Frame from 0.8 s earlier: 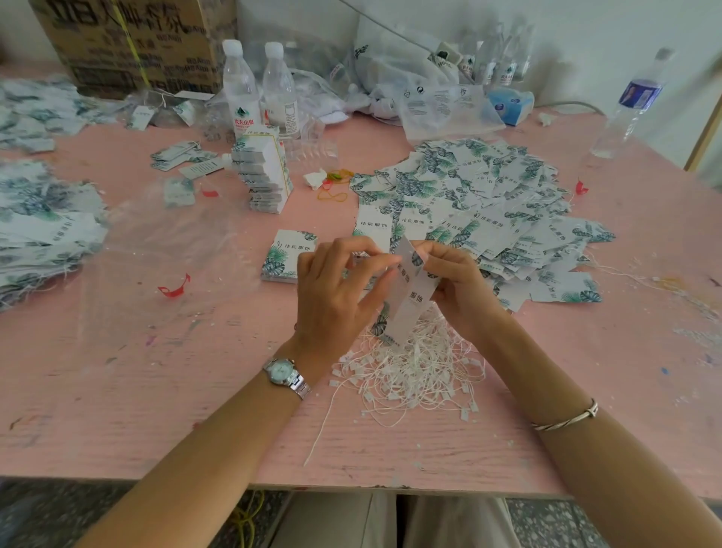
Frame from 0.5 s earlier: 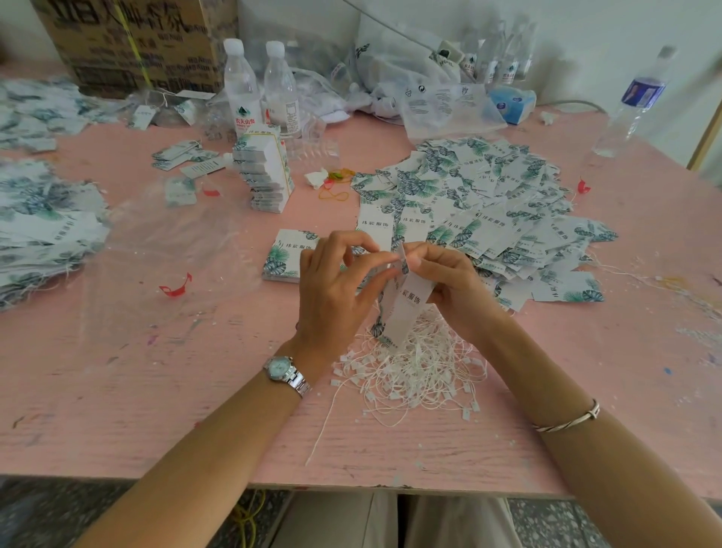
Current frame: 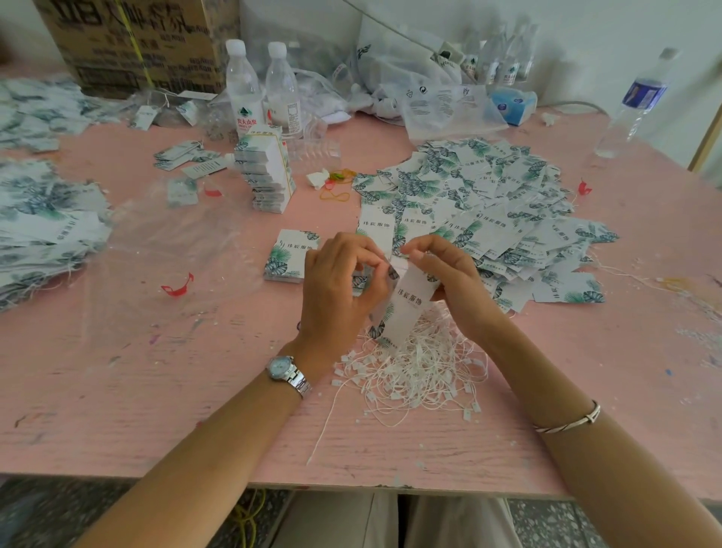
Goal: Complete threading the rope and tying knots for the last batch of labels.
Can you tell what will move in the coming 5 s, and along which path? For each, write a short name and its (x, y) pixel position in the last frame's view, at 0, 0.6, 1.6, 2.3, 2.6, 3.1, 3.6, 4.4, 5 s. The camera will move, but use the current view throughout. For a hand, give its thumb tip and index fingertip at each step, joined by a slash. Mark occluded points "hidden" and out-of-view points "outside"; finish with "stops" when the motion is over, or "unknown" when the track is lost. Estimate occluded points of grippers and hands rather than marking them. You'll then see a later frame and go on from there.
white paper label with green leaf print: (406, 302) (405, 301) (403, 293) (397, 305) (395, 305) (394, 304) (393, 311) (389, 312) (397, 309)
thin white tag string: (396, 261) (392, 263) (408, 258) (403, 261) (401, 261) (401, 263) (395, 270) (406, 260) (416, 250)
left hand: (380, 260)/(374, 264) (348, 247)/(345, 255) (385, 262)/(389, 253) (395, 266)/(392, 268) (394, 264)/(390, 267) (394, 267)/(395, 271) (390, 280)/(390, 280) (398, 269)/(397, 258) (390, 270)/(400, 250)
right hand: (411, 254)/(405, 255) (445, 268)/(433, 255) (436, 242)/(444, 240) (411, 252)/(410, 262) (409, 250)/(407, 259) (403, 256)/(402, 265) (396, 269)/(396, 275) (412, 250)/(408, 257) (453, 224)/(451, 233)

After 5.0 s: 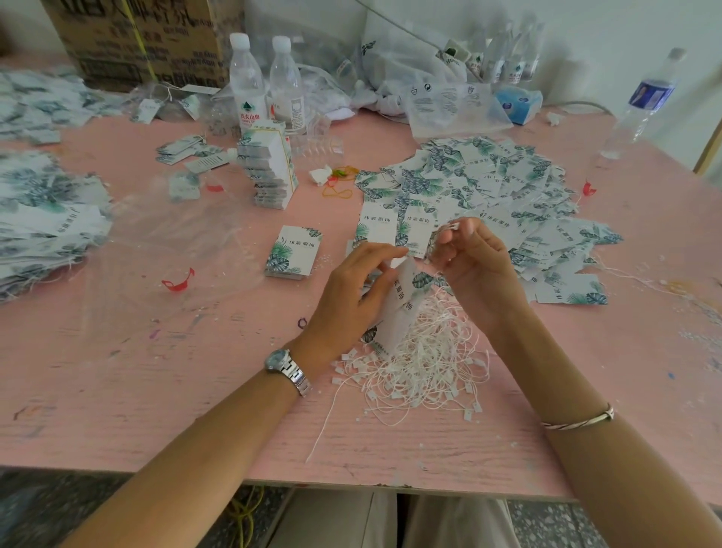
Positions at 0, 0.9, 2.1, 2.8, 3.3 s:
white paper label with green leaf print: (398, 307) (391, 272) (379, 261) (515, 203) (523, 212)
thin white tag string: (419, 249) (406, 232) hidden hidden hidden
left hand: (393, 268)/(403, 248) (373, 247)/(369, 235) (356, 235)/(340, 224) (364, 240)/(362, 244) (368, 241)/(365, 244)
right hand: (457, 222)/(454, 232) (440, 237)/(439, 235) (395, 268)/(411, 244) (500, 221)/(519, 203) (527, 231)/(541, 233)

